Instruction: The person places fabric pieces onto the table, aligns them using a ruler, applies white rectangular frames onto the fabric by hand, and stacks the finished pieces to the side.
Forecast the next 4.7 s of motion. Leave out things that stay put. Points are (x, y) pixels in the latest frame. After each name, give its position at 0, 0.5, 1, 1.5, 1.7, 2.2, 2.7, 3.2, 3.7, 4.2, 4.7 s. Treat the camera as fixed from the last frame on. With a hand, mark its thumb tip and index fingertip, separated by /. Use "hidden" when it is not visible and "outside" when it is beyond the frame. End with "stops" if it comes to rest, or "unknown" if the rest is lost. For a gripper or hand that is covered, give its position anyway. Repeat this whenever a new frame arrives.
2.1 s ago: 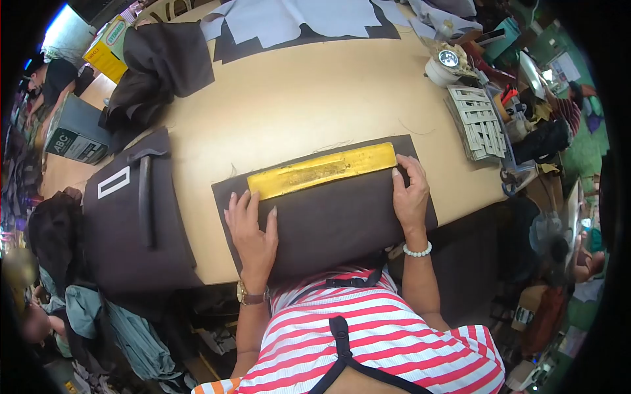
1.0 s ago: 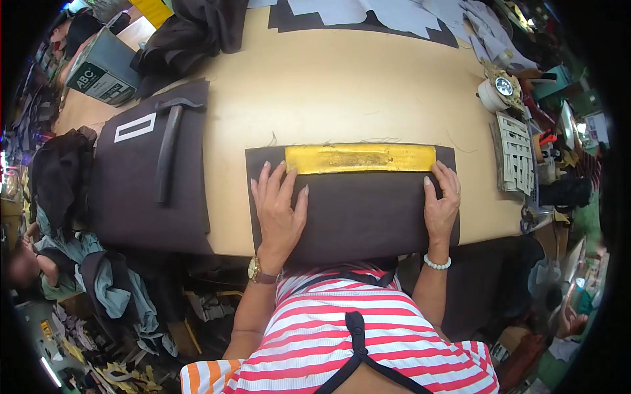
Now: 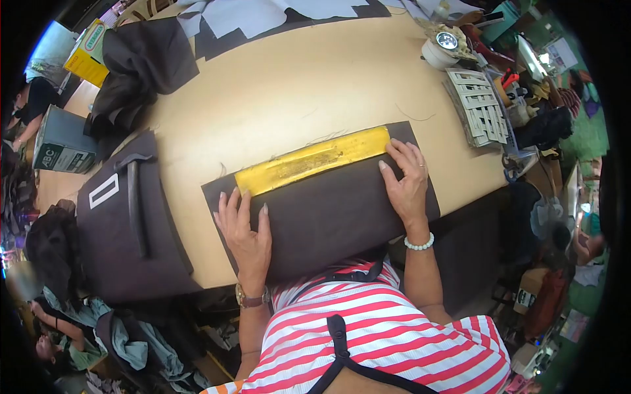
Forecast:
left hand: (262, 211)/(247, 191) (260, 210)/(248, 193) (260, 210)/(247, 192) (261, 210)/(249, 191) (262, 210)/(251, 191) (262, 207)/(255, 185) (266, 202)/(272, 173) (269, 205)/(271, 176) (272, 207)/(271, 176) (269, 205)/(267, 175) (272, 202)/(268, 174)
right hand: (383, 165)/(389, 147) (384, 164)/(389, 145) (383, 163)/(388, 145) (383, 164)/(389, 147) (383, 163)/(390, 148) (374, 160)/(380, 145) (468, 118)/(469, 113) (470, 112)/(459, 92) (465, 113)/(469, 97) (464, 109)/(465, 100) (465, 101)/(464, 88)

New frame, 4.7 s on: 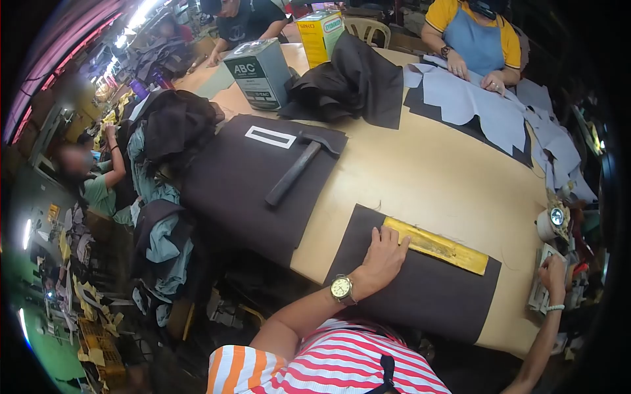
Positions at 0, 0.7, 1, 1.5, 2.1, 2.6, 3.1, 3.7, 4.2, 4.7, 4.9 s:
white rectangular frame: hidden (554, 286) (556, 282) (552, 271) (558, 268) (575, 270) (568, 259) (573, 281) (584, 278) (433, 273) (431, 269)
left hand: (394, 253)/(406, 234) (394, 253)/(408, 238) (396, 251)/(410, 237) (396, 251)/(410, 237) (394, 253)/(410, 238) (395, 251)/(410, 238) (395, 251)/(409, 237) (396, 252)/(409, 237) (397, 250)/(410, 238) (398, 235)/(404, 231) (397, 251)/(404, 231)
right hand: (543, 270)/(548, 260) (542, 285)/(553, 288) (541, 290)/(554, 283) (537, 273)/(546, 279) (546, 284)/(556, 282) (558, 291)/(558, 290) (556, 285)/(552, 283) (560, 297)/(557, 295) (565, 303)/(566, 298) (464, 283)/(473, 270) (461, 280)/(470, 267)

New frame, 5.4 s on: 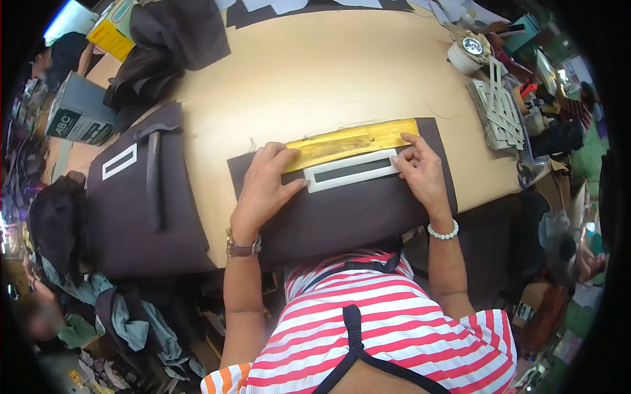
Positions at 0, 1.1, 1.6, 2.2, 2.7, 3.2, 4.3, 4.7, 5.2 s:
yellow ruler: (343, 144) (343, 144) (343, 144) (343, 144) (343, 144) (404, 108) (478, 135) stops
dark brown fabric piece: (345, 195) (345, 195) (345, 195) (345, 195) (345, 195) (345, 195) (136, 243) (161, 221) (156, 208)
white rectangular frame: (352, 170) (353, 170) (352, 170) (354, 169) (352, 170) (352, 170) (64, 204) (110, 174) (119, 161)
left hand: (302, 182)/(294, 153) (302, 199)/(317, 185) (292, 202)/(315, 185) (286, 203)/(315, 186) (287, 218)/(302, 193) (277, 208)/(245, 187) (50, 256)/(36, 238) (90, 205)/(81, 188) (105, 178)/(96, 182)
right hand: (396, 158)/(401, 138) (355, 174)/(355, 164) (373, 182)/(369, 152) (315, 216)/(313, 181) (406, 184)/(409, 152) (407, 119)/(405, 106) (140, 177)/(120, 158) (165, 166)/(153, 141) (165, 157)/(166, 133)

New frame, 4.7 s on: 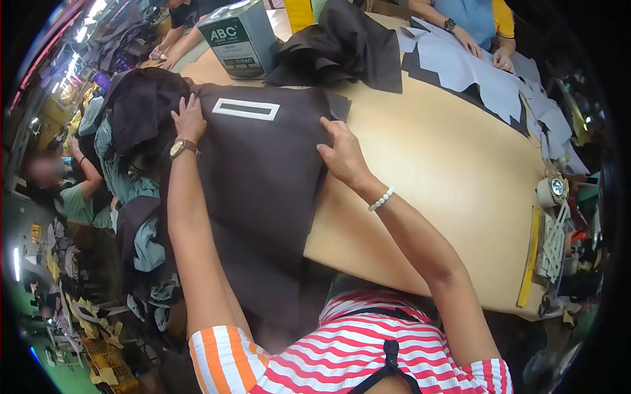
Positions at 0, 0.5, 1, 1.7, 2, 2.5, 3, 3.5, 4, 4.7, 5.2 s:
dark brown fabric piece: (256, 182) (258, 167) (263, 164) (267, 160) stops
dark brown fabric piece: hidden hidden hidden hidden hidden hidden hidden hidden (479, 364) (483, 371) (522, 259)
white rectangular frame: (246, 109) (260, 105) (261, 106) (265, 107) stops
dark metal hammer: hidden hidden hidden (316, 120) (357, 138) (313, 135) stops
left hand: (196, 118)/(197, 98) (228, 108)/(213, 105) (238, 97)/(217, 91) (279, 103)/(247, 93) (279, 102)/(247, 94) (279, 102)/(247, 93) (261, 106)/(242, 91) (244, 107)/(255, 95) (254, 107)/(250, 93) (256, 93)/(236, 76) (467, 241)/(472, 231)
right hand: (321, 144)/(324, 117) (324, 137)/(331, 119) (326, 135)/(331, 117) (319, 126)/(329, 90) (354, 120)/(378, 93) (308, 116)/(326, 100) (439, 250)/(443, 252) (467, 313)/(484, 309) (484, 314)/(489, 313) (514, 335)/(511, 335) (496, 174)/(492, 163)

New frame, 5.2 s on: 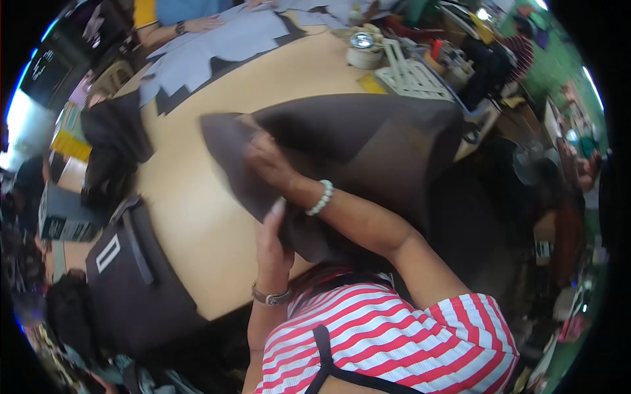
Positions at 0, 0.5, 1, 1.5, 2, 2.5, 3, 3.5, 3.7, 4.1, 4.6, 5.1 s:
yellow ruler: (375, 87) (375, 87) (375, 87) (375, 87) (385, 111) (378, 115) (239, 135) (253, 199) (255, 197) (257, 183) stops
dark brown fabric piece: (340, 163) (264, 223) (280, 219) (281, 214) (297, 218) stops
left hand: (276, 207)/(279, 189) (178, 229)/(153, 231) (210, 252)/(179, 238) (277, 229)/(245, 197) (305, 253)/(269, 208) (320, 265)/(283, 217) (313, 256)/(285, 218) (241, 239)/(219, 226) (238, 240)/(216, 227) (234, 236)/(217, 223) stops
right hand: (230, 136)/(225, 129) (273, 142)/(291, 113) (360, 165)/(375, 141) (341, 144)/(346, 120) (414, 140)/(430, 129) (413, 138)/(423, 123) (363, 112)/(366, 82) (338, 160)/(342, 141) (336, 156)/(339, 139) (336, 157)/(333, 141) (334, 158)/(329, 147) (334, 158)/(328, 147)

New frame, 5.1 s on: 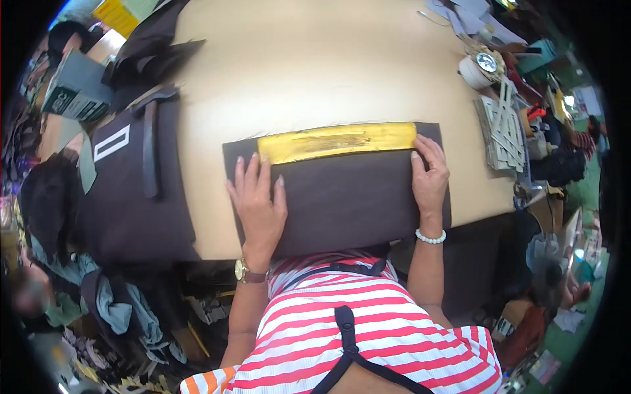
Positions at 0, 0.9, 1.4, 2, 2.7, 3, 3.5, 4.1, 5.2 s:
white rectangular frame: (504, 103) (504, 103) (504, 103) (504, 103) (506, 107) (506, 108) (514, 115) (504, 108) (383, 160)
left hand: (276, 182)/(265, 158) (276, 183)/(269, 159) (276, 181)/(268, 160) (294, 177)/(293, 150) (306, 169)/(298, 151) (306, 171)/(298, 151) unknown
right hand: (416, 154)/(416, 141) (413, 155)/(414, 143) (413, 154)/(412, 140) (398, 152)/(406, 135) (499, 130)/(513, 140) (490, 127)/(504, 137) (495, 130)/(501, 139) (502, 136)/(501, 136) (425, 156)/(431, 135)

